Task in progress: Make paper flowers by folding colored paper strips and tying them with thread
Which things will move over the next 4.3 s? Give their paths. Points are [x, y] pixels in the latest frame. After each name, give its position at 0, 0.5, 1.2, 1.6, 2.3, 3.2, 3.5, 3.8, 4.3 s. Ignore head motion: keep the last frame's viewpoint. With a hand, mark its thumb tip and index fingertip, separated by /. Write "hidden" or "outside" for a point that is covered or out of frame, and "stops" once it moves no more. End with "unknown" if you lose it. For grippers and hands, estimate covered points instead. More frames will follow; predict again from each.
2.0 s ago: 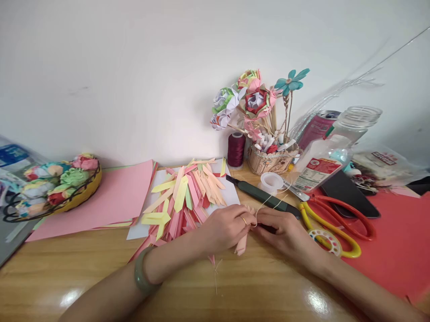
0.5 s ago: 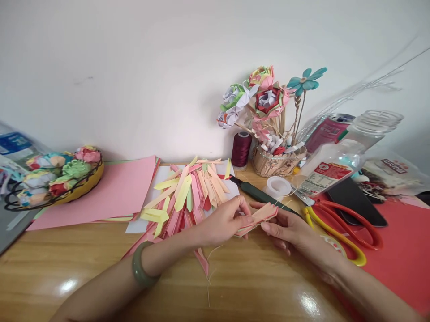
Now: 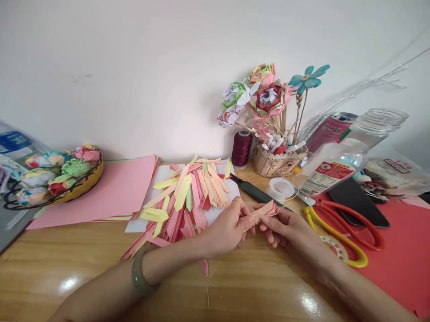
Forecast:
bundle of folded peach paper strips: [257, 216] [256, 215] [251, 224] [250, 221] [251, 222] [252, 229] [255, 223] [257, 226] [255, 231]
thin pale thread: [262, 216] [258, 221] [259, 225] [258, 221] [259, 221] [258, 223] [259, 216] stops
left hand: [258, 214]/[249, 220] [252, 213]/[246, 219] [246, 218]/[242, 220] [245, 217]/[244, 221] [243, 218]/[245, 223] [247, 214]/[247, 221] [249, 210]/[246, 217] [256, 211]/[250, 219] [255, 211]/[247, 216]
right hand: [261, 214]/[258, 217] [259, 230]/[260, 226] [269, 234]/[267, 245] [265, 229]/[261, 237] [263, 226]/[267, 232] [256, 226]/[264, 246] [262, 230]/[256, 243] [265, 235]/[261, 248] [270, 237]/[270, 250]

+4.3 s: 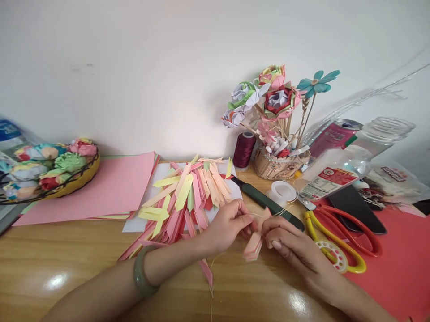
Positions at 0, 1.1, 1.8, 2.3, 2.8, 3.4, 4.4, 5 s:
bundle of folded peach paper strips: [257, 234] [254, 240] [252, 237] [252, 237] [252, 237] [252, 238] [250, 245] [252, 241]
thin pale thread: [263, 219] [259, 218] [259, 225] [259, 226] [260, 228] [259, 223] [260, 230] [259, 227]
left hand: [258, 215]/[249, 219] [250, 221]/[248, 231] [256, 229]/[257, 232] [249, 233]/[250, 237] [250, 239]/[252, 250] [251, 235]/[254, 242] [256, 238]/[251, 250] [253, 236]/[255, 236]
right hand: [272, 241]/[272, 255] [264, 246]/[259, 262] [273, 256]/[254, 257] [274, 259]/[255, 257] [272, 252]/[254, 252] [270, 250]/[253, 254] [264, 232]/[253, 228] [265, 231]/[258, 233]

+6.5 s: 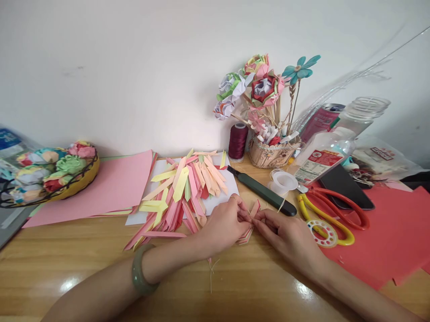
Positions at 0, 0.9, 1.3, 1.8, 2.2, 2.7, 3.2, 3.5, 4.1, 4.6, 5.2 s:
left hand: [248, 222]/[245, 214] [246, 223]/[247, 217] [247, 223]/[248, 221] [247, 223]/[248, 223] [250, 224]/[251, 225] [250, 222]/[247, 227] [248, 222]/[244, 226] [255, 221]/[246, 222] [248, 217]/[242, 218] [246, 221]/[240, 224] [242, 218]/[237, 226]
right hand: [256, 220]/[258, 227] [263, 226]/[256, 225] [256, 222]/[256, 229] [257, 223]/[257, 232] [259, 221]/[254, 230] [259, 221]/[254, 229] [257, 221]/[255, 229] [254, 220]/[255, 228] [257, 220]/[255, 229] [258, 221]/[258, 231] [265, 227]/[262, 237]

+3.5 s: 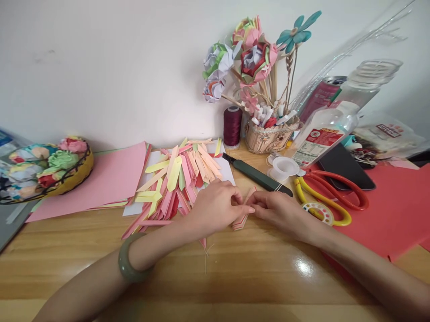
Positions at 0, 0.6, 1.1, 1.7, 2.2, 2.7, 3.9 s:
bundle of folded peach paper strips: [244, 209] [244, 209] [246, 209] [247, 208] [249, 196] [243, 173] [229, 163]
thin pale thread: [250, 207] [247, 208] [247, 207] [251, 208] [259, 201] [260, 189] hidden
left hand: [249, 206]/[240, 207] [243, 203]/[237, 204] [240, 206]/[236, 209] [236, 204]/[232, 211] [253, 209]/[250, 192] [245, 181]/[245, 173] [232, 162]/[225, 164]
right hand: [249, 205]/[250, 213] [252, 205]/[251, 213] [252, 206]/[253, 216] [259, 211]/[257, 221] [267, 195]/[260, 195] [258, 173]/[249, 169] [236, 172]/[229, 156]

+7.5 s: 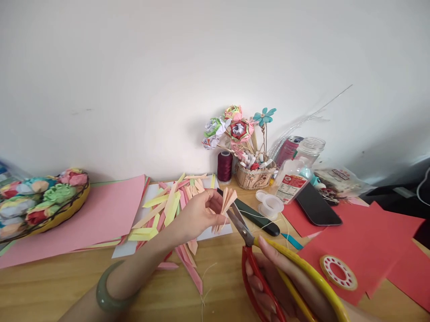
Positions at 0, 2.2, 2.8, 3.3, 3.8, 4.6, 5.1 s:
bundle of folded peach paper strips: [224, 209] [233, 216] [233, 226] [237, 232] [235, 241] [237, 222] [238, 226]
red and yellow scissors: [270, 268] [327, 232] [331, 238] stops
left hand: [229, 220]/[222, 208] [234, 226]/[236, 214] [234, 222]/[233, 224] [238, 234]/[242, 233] [231, 235]/[233, 242] [249, 247]/[242, 219] [242, 231]/[241, 220]
right hand: [253, 232]/[251, 276] [283, 239]/[280, 226] [240, 234]/[236, 242] [244, 239]/[239, 250] [243, 248]/[240, 258] [242, 234]/[245, 215] [240, 244]/[236, 210]

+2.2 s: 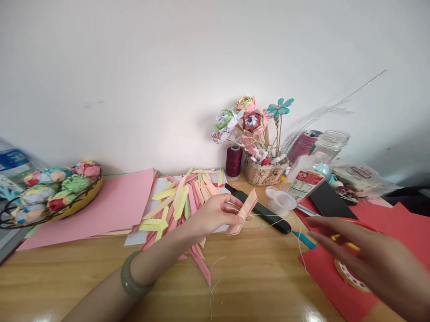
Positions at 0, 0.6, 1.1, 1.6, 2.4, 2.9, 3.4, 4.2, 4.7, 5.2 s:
bundle of folded peach paper strips: [243, 212] [243, 222] [246, 228] [244, 237] [247, 218] [248, 222] [249, 229] [244, 226] stops
left hand: [244, 221]/[246, 210] [244, 218]/[243, 220] [248, 230]/[251, 229] [240, 231]/[242, 237] [260, 244]/[252, 215] [252, 227]/[251, 216] [252, 229]/[251, 228] [252, 222]/[250, 221] [251, 221]/[250, 218] [252, 226]/[251, 216]
right hand: [297, 237]/[293, 224] [251, 230]/[245, 238] [254, 236]/[249, 246] [252, 244]/[249, 254] [252, 230]/[255, 211] [250, 240]/[246, 206] [250, 240]/[247, 203] [246, 257]/[248, 199] [246, 256]/[245, 201] [246, 252]/[246, 200]

